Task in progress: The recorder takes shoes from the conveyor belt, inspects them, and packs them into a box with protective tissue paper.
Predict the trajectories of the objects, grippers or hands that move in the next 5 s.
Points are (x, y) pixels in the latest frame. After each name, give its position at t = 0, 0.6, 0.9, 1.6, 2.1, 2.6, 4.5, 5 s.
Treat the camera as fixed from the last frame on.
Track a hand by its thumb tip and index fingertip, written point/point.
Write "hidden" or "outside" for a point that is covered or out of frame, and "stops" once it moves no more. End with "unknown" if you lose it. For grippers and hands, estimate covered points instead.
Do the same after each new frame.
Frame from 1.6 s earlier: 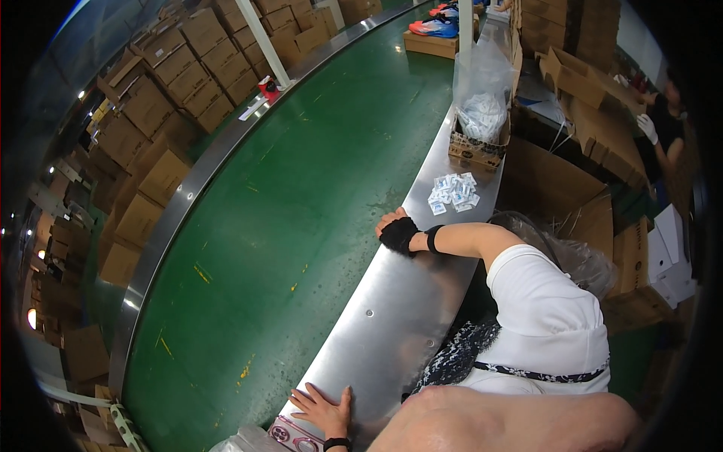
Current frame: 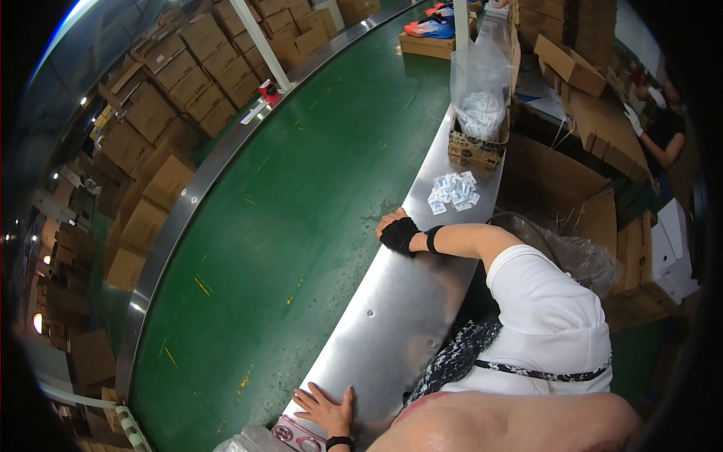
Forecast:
right hand: (381, 231)/(385, 234) (380, 231)/(379, 224) (380, 231)/(384, 231) (380, 230)/(384, 230) (379, 230)/(383, 231) (379, 230)/(383, 230) (379, 229)/(377, 221) (379, 229)/(381, 227)

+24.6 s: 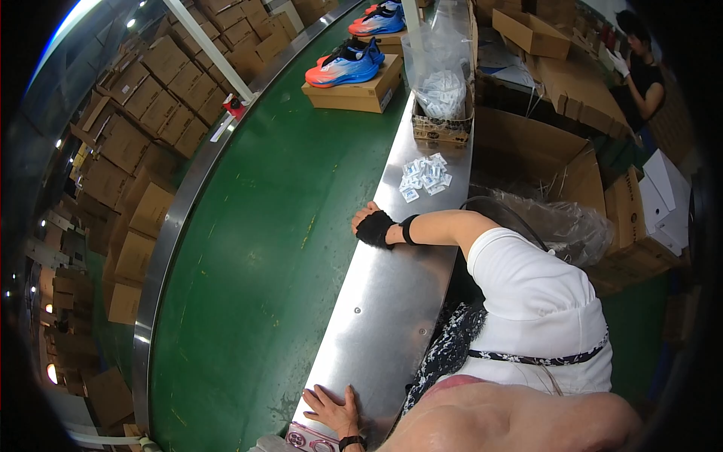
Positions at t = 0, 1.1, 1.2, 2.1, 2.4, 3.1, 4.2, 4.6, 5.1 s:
brown cardboard shoe box: (354, 89) (354, 89) (354, 89) (340, 94) (337, 98) (291, 269) (283, 312) stops
blue and orange sneaker: (343, 71) (343, 71) (343, 71) (329, 78) (313, 83) (253, 305) (233, 345) (236, 341) (240, 365)
blue and orange sneaker: (350, 53) (350, 53) (350, 53) (337, 63) (327, 68) (261, 278) (224, 331) (230, 319) (232, 353)
right hand: (358, 227)/(360, 228) (358, 231)/(361, 232) (356, 232)/(360, 233) (371, 96)/(377, 103) (354, 114)/(360, 121) (300, 319)/(315, 313) (230, 287)/(225, 283) (216, 292)/(217, 286) (225, 302)/(218, 291)

